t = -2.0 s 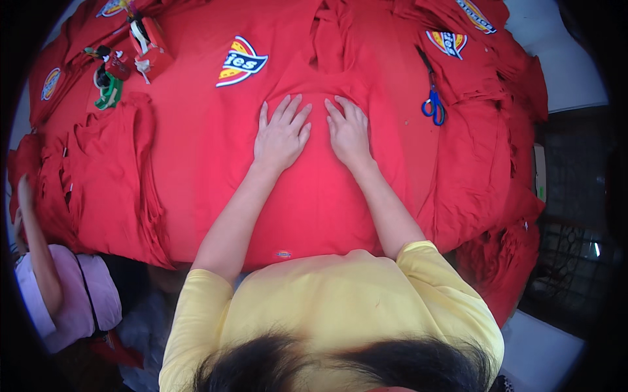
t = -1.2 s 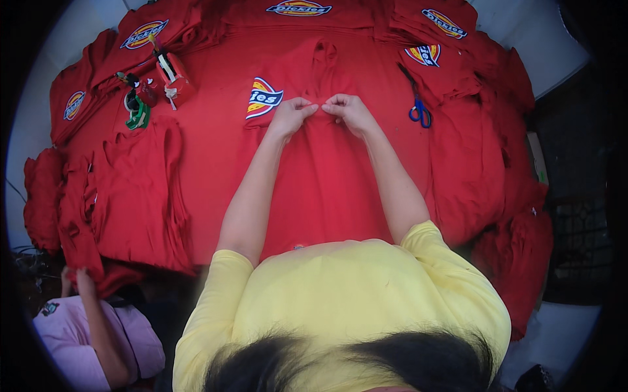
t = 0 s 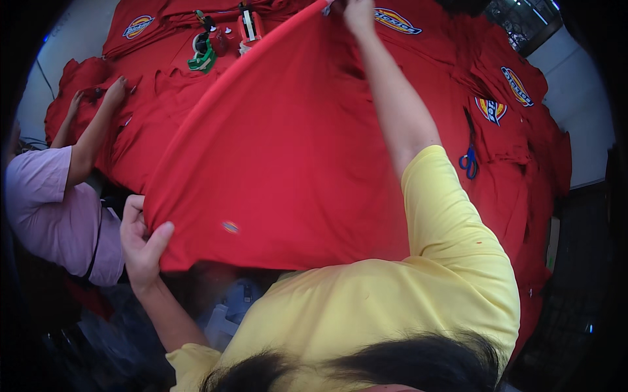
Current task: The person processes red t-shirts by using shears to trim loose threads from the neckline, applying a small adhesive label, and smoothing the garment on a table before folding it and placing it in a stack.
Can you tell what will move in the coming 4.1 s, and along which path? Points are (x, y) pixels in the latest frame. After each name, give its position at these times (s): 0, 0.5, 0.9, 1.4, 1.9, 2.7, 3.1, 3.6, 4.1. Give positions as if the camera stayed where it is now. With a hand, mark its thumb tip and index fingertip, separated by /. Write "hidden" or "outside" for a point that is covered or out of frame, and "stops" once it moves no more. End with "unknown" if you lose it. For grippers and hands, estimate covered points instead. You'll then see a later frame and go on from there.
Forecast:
red Dickies tank top: (285, 157) (363, 168) (368, 185) (365, 187) (365, 195) (365, 160) (371, 157) (362, 153) (363, 155)
left hand: (172, 221)/(157, 212) (384, 220)/(389, 208) (343, 200)/(351, 178) (343, 231)/(356, 191) (344, 193)/(348, 168) (347, 111)/(349, 94) (363, 100)/(366, 84) (359, 141)/(360, 119) (345, 195)/(354, 169)
right hand: outside (467, 116)/(466, 110) (389, 211)/(385, 191) (378, 207)/(387, 189) (377, 197)/(380, 179) (391, 108)/(397, 92) (387, 108)/(391, 95) (374, 141)/(386, 122) (367, 184)/(377, 163)

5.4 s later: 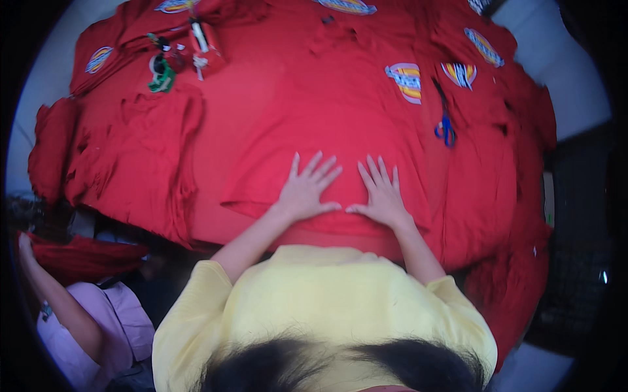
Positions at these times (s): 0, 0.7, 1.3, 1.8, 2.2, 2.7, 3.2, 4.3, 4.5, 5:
small red can with nozzle: (178, 60) (178, 60) (225, 68) (370, 210) (368, 209) (245, 88) (174, 62) (174, 62) (174, 68) (182, 66)
yellow-orange toothbrush: (190, 11) (190, 11) (190, 11) (190, 11) (190, 11) (190, 11) (190, 11) (357, 198) (362, 200) (358, 209)
right hand: (349, 211)/(364, 164) (226, 86)/(228, 77) (240, 55)/(237, 48) (364, 194)/(365, 186) (361, 195)/(363, 187) (245, 81)/(251, 69) (184, 68)/(191, 54) (356, 212)/(350, 193) (365, 211)/(364, 194) (361, 216)/(361, 200)

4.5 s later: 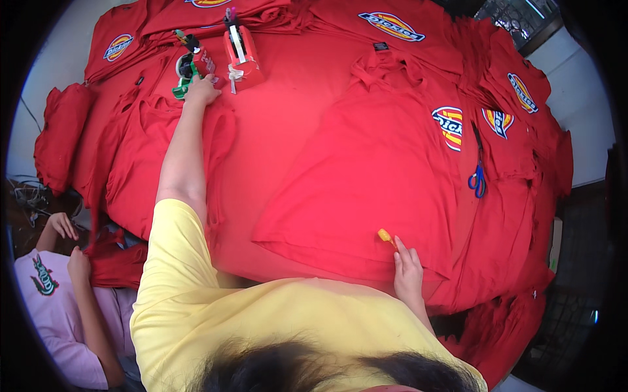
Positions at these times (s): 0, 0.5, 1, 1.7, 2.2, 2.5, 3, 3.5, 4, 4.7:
yellow-orange toothbrush: (395, 247) (389, 253) (390, 254) (394, 242) (404, 228) (398, 228) (403, 218) (403, 216) (396, 236) (332, 135)
left hand: (215, 91)/(212, 75) (218, 69)/(220, 64) (234, 51)/(234, 40) (374, 245)/(383, 210) stops
right hand: (395, 256)/(397, 240) (390, 258)/(393, 244) (393, 260)/(395, 246) (394, 235)/(399, 237) (398, 218)/(400, 213) (392, 222)/(391, 217) (396, 212)/(396, 207) (396, 208)/(395, 203) (391, 227)/(389, 224) (323, 138)/(327, 127)

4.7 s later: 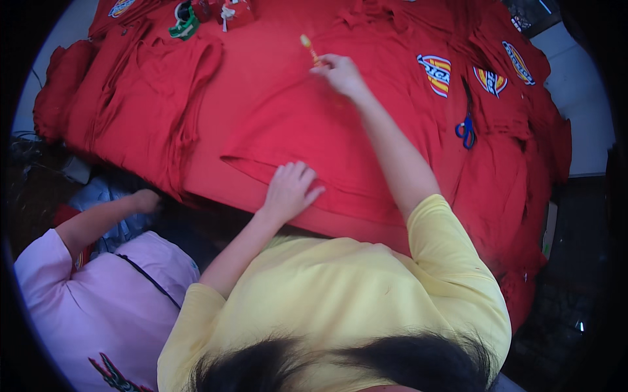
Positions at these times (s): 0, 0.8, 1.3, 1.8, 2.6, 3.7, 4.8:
red Dickies tank top: (339, 118) (359, 125) (368, 112) (365, 119) (368, 111) stops
yellow-orange toothbrush: (319, 64) (265, 22) stops
left hand: (320, 188)/(312, 178) (338, 159)/(335, 159) (361, 138)/(374, 139) (364, 126)/(370, 129) (358, 118)/(358, 121) (362, 115)/(363, 119) (294, 106)/(316, 103)
right hand: (312, 71)/(316, 63) (358, 170)/(365, 164) (381, 142)/(374, 149) (338, 146)/(348, 151) (348, 120)/(353, 122) (333, 126)/(342, 134) (376, 67)/(385, 68)

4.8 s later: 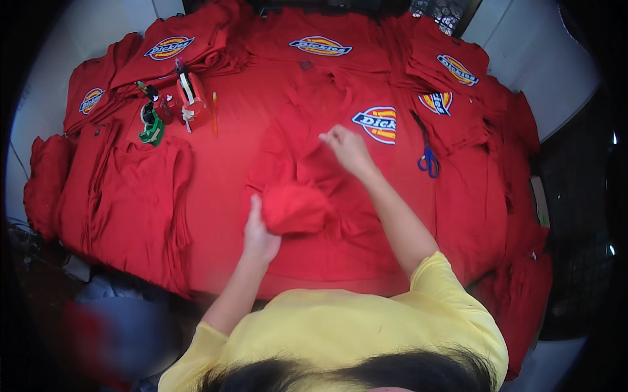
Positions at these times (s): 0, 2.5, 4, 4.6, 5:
red Dickies tank top: (324, 181) (566, 42) (323, 162) (354, 85) (321, 206)
left hand: (258, 197)/(277, 188) (38, 125)/(49, 106) (134, 140)/(137, 143) (104, 46)/(110, 36) (203, 259)/(201, 254)
right hand: (322, 137)/(331, 136) (562, 137)/(566, 114) (475, 118)/(468, 111) (517, 70)/(509, 63) (427, 250)/(427, 245)

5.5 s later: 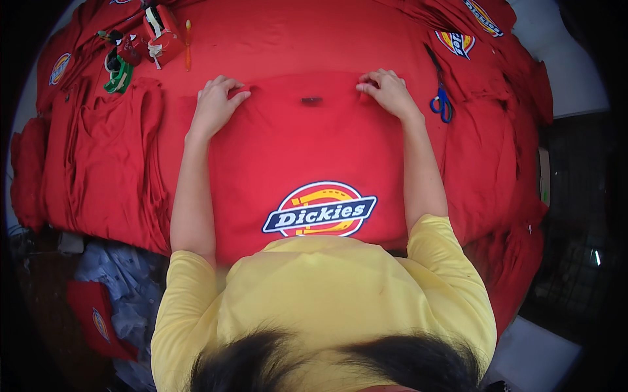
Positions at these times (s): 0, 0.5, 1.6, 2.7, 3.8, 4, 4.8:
left hand: (243, 92)/(233, 84) (229, 91)/(227, 88) (229, 114)/(224, 103) (214, 81)/(238, 82) (317, 219)/(332, 172) (297, 185)/(317, 164) (293, 160)/(312, 158)
right hand: (369, 85)/(370, 81) (364, 78)/(364, 71) (368, 98)/(371, 86) (408, 83)/(387, 84) (322, 210)/(306, 186) (330, 179)/(310, 166) (327, 126)/(320, 123)

